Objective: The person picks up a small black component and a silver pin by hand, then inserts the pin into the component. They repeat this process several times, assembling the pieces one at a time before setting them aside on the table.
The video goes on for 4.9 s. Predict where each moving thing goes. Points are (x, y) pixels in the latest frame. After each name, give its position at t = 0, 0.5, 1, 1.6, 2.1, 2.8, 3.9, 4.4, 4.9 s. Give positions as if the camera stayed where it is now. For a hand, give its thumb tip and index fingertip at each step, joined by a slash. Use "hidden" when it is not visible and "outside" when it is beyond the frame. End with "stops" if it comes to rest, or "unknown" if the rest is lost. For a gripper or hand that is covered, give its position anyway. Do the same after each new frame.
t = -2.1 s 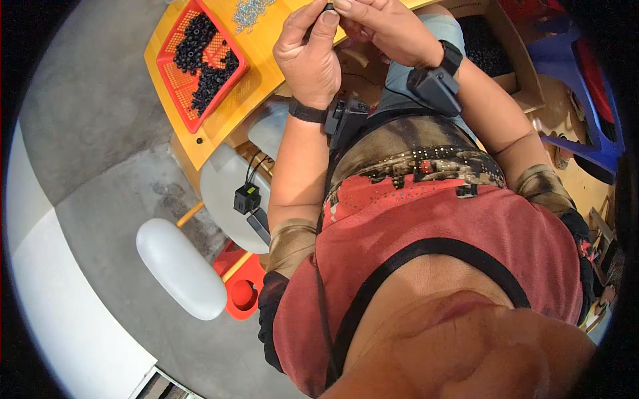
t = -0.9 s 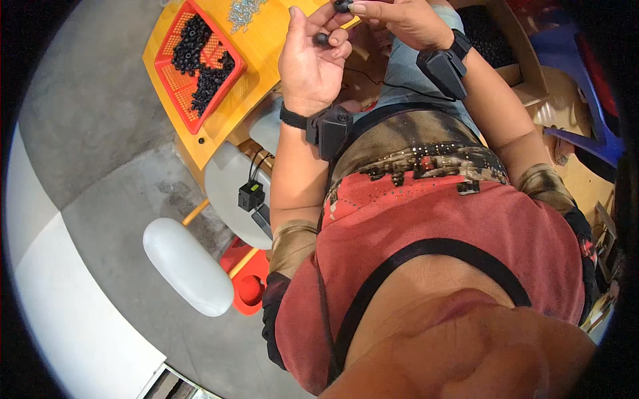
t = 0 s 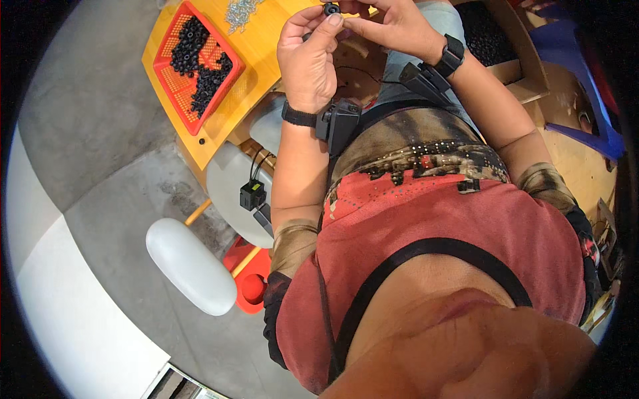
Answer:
black ring-shaped component: (332, 9) (338, 12) (339, 15) hidden hidden hidden (338, 21) (336, 21) hidden
black ring-shaped component: (307, 37) hidden hidden (323, 35) (313, 34) (309, 30) (308, 23) (309, 21) (313, 28)
left hand: (326, 18)/(315, 9) (333, 20)/(340, 14) (324, 23)/(335, 17) (279, 13)/(321, 5) (286, 24)/(311, 9) (287, 22)/(311, 12) (307, 26)/(304, 7) (295, 30)/(298, 14) (291, 31)/(301, 19)
right hand: (341, 19)/(327, 2) (343, 20)/(330, 4) (341, 27)/(328, 7) outside (349, 9)/outside (349, 12)/(340, 2) (338, 30)/(327, 12) (334, 33)/(322, 13) (331, 35)/(321, 14)

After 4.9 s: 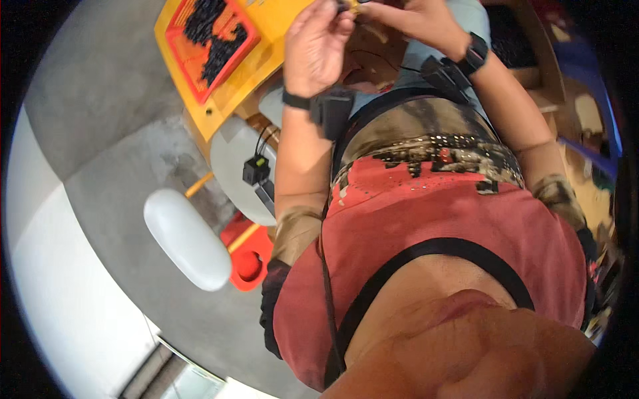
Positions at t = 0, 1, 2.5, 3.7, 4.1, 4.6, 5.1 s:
black ring-shaped component: (341, 5) (209, 111) hidden hidden hidden hidden hidden
left hand: (318, 5)/outside (213, 106)/(207, 103) (234, 77)/(221, 70) (230, 33)/(227, 32) (209, 42)/(211, 38) (227, 27)/(222, 26) (244, 57)/(256, 43)
right hand: (361, 13)/outside (381, 36)/(371, 29) (389, 33)/(382, 27) (401, 46)/(394, 42) (407, 40)/(400, 37) (404, 46)/(395, 44) (379, 36)/(370, 29)

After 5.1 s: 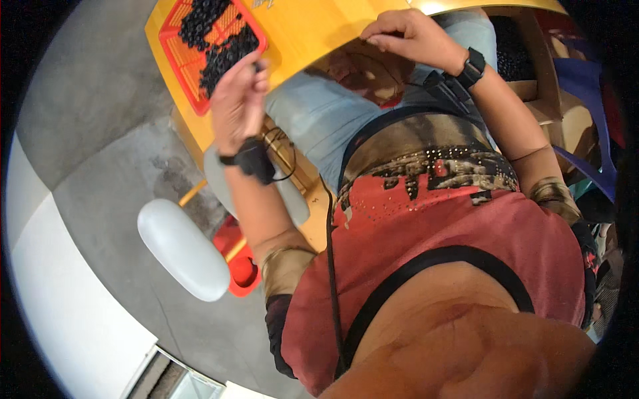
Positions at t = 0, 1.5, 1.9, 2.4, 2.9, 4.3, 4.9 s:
black ring-shaped component: (258, 67) (318, 42) (366, 66) hidden hidden (137, 145) (159, 134)
left hand: (237, 70)/(248, 55) (301, 47)/(303, 37) (355, 60)/(368, 58) (385, 48)/(395, 54) (312, 39)/(322, 32) (130, 161)/(132, 147) (148, 145)/(153, 135)
right hand: (372, 42)/(362, 35) (392, 32)/(389, 24) (425, 61)/(430, 52) (432, 69)/(432, 60) (465, 44)/(467, 45) (437, 33)/(439, 29) (421, 46)/(422, 39)

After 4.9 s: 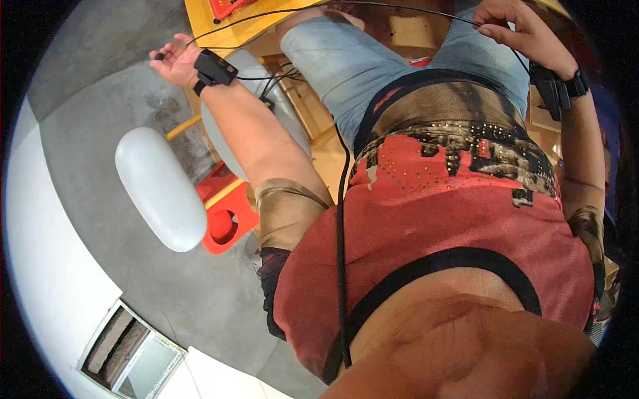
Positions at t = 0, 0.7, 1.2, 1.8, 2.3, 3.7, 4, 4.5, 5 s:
black ring-shaped component: (160, 57) (341, 17) outside outside outside outside outside outside outside
left hand: (144, 67)/(153, 56) (319, 7)/(343, 4) outside outside outside outside outside outside outside
right hand: (481, 34)/(481, 29) (561, 57)/(564, 58) (504, 9)/(502, 3) outside outside unknown

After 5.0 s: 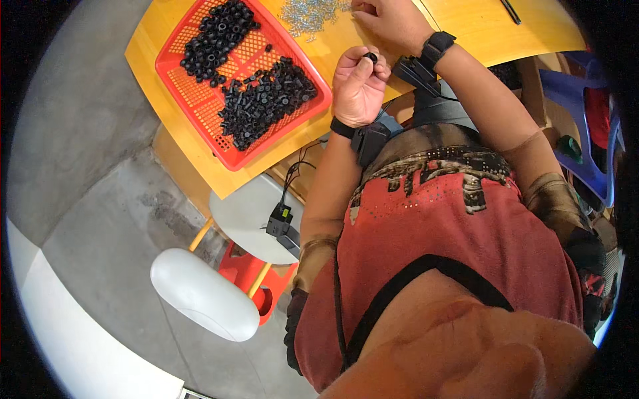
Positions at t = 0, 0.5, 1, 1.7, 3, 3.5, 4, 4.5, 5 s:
black ring-shaped component: (370, 58) (367, 55) (361, 56) (353, 53) (359, 43) (354, 45) (352, 48) (352, 47) (363, 44)
left hand: (364, 65)/(360, 49) (361, 63)/(358, 48) (354, 61)/(352, 48) (343, 62)/(338, 45) (341, 46)/(350, 34) (341, 46)/(344, 38) (341, 49)/(343, 41) (338, 48)/(342, 41) (351, 47)/(352, 38)
right hand: (354, 13)/(358, 8) (350, 10)/(360, 5) (350, 8)/(361, 5) (366, 18)/(368, 16) (375, 53)/(361, 33) (405, 31)/(397, 18) outside outside (406, 18)/(399, 12)

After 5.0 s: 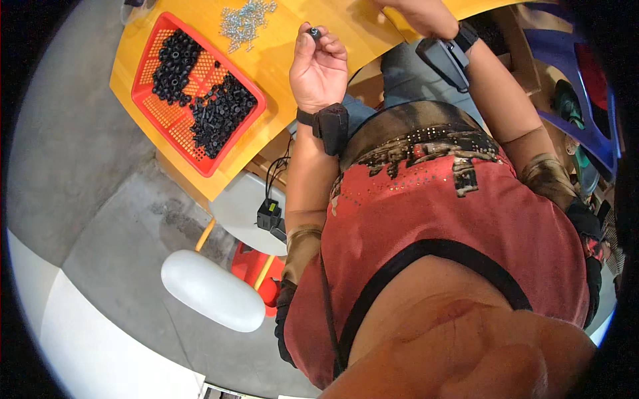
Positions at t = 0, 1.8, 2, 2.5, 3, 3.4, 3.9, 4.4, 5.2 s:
black ring-shaped component: (313, 33) (325, 37) (328, 36) (326, 35) (330, 35) (329, 37) (329, 39) (339, 42) (337, 46)
small silver pin: (315, 32) (327, 36) (329, 35) hidden hidden hidden hidden hidden hidden
small black stem piece: hidden (339, 29) (339, 31) (338, 33) (345, 33) (344, 35) (345, 38) (351, 43) (352, 47)
left hand: (300, 40)/(301, 28) (309, 40)/(315, 27) (311, 41)/(315, 29) (316, 42)/(313, 30) (318, 50)/(313, 34) (313, 45)/(306, 32) (317, 47)/(307, 33) (337, 49)/(327, 32) (336, 58)/(307, 30)
right hand: outside (348, 27)/(335, 22) (346, 30)/(336, 26) (342, 37)/(339, 30) (349, 38)/(341, 32) (352, 32)/(339, 30) (349, 42)/(342, 36) (356, 46)/(348, 39) (358, 48)/(339, 32)

